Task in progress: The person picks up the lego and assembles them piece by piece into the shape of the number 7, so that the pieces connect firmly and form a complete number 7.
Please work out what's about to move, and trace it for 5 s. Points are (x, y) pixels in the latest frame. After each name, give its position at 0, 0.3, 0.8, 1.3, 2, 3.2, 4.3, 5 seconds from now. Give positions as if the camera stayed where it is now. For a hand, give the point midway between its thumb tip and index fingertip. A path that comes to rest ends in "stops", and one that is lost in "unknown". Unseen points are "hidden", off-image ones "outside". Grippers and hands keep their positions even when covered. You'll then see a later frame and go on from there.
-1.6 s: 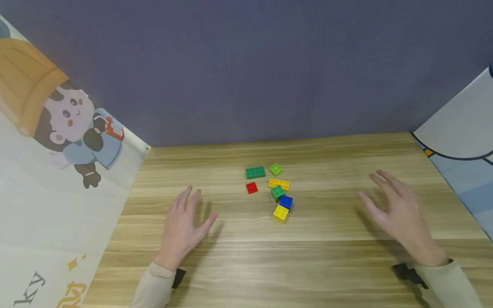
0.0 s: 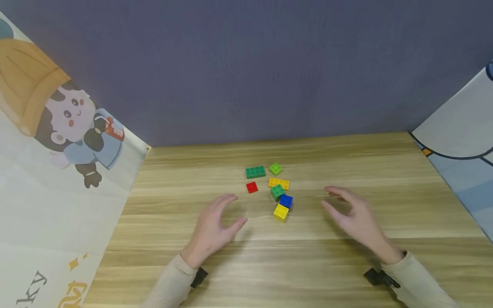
left hand: (244, 210) (255, 211) (272, 214) (279, 213) (286, 218) (286, 221) (280, 217) (278, 213)
right hand: (328, 199) (319, 198) (303, 200) (298, 202) (293, 205) stops

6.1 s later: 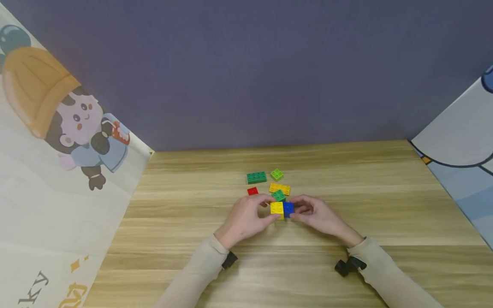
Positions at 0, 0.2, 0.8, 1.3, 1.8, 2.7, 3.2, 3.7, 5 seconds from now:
yellow square lego brick: (277, 210) (278, 209) (281, 207) (283, 205) (287, 204) stops
left hand: (281, 210) (281, 210) (285, 207) (287, 205) (290, 204) stops

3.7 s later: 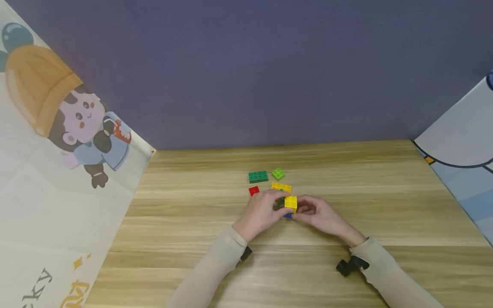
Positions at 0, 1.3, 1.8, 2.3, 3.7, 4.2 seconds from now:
left hand: (294, 205) (295, 205) (295, 204) (293, 206) (284, 197) (284, 197)

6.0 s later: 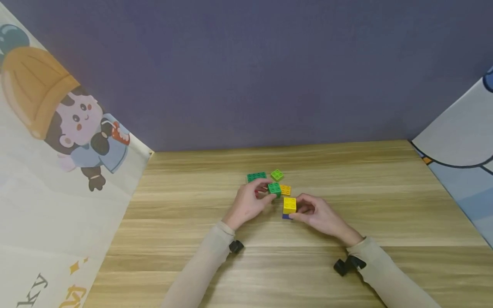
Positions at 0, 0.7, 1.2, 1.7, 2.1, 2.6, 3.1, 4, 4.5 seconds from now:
green square lego brick: (274, 189) (272, 190) (275, 190) (280, 190) (283, 196) (284, 197) (287, 198) (290, 197) (291, 197)
left hand: (276, 189) (274, 190) (277, 190) (282, 191) (284, 195) (286, 196) (289, 197) (292, 196) (294, 196)

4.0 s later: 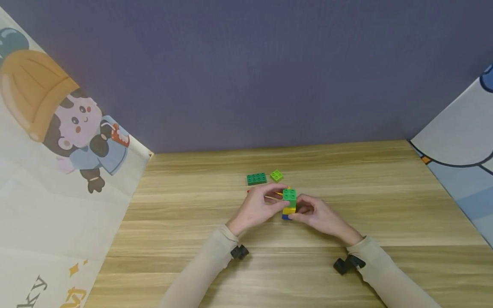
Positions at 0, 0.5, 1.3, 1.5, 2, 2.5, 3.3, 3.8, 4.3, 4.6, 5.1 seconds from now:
left hand: (292, 197) (293, 197) (292, 198) (293, 198) (293, 200) (293, 201) (291, 201) (289, 206) (283, 210) (280, 202) (283, 196)
right hand: (291, 214) (292, 214) (292, 214) (292, 213) (292, 214) (292, 214) (292, 201) (292, 203) stops

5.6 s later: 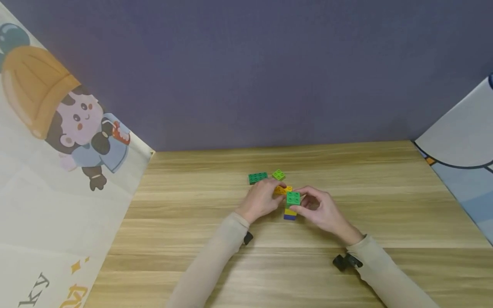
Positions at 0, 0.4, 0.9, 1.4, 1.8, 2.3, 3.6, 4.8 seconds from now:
yellow square lego brick: (290, 213) (291, 213) (292, 208) (294, 203) (293, 208) stops
blue square lego brick: (290, 217) (290, 217) (292, 213) (294, 207) (292, 212) stops
green square lego brick: (293, 200) (293, 200) (295, 195) (297, 190) (295, 195) (295, 198) (295, 198) (294, 202)
left hand: (288, 193) (287, 191) (287, 188) (287, 185) (286, 187) (282, 191) (277, 194) (289, 198)
right hand: (295, 204) (295, 204) (297, 199) (298, 193) (297, 198) stops

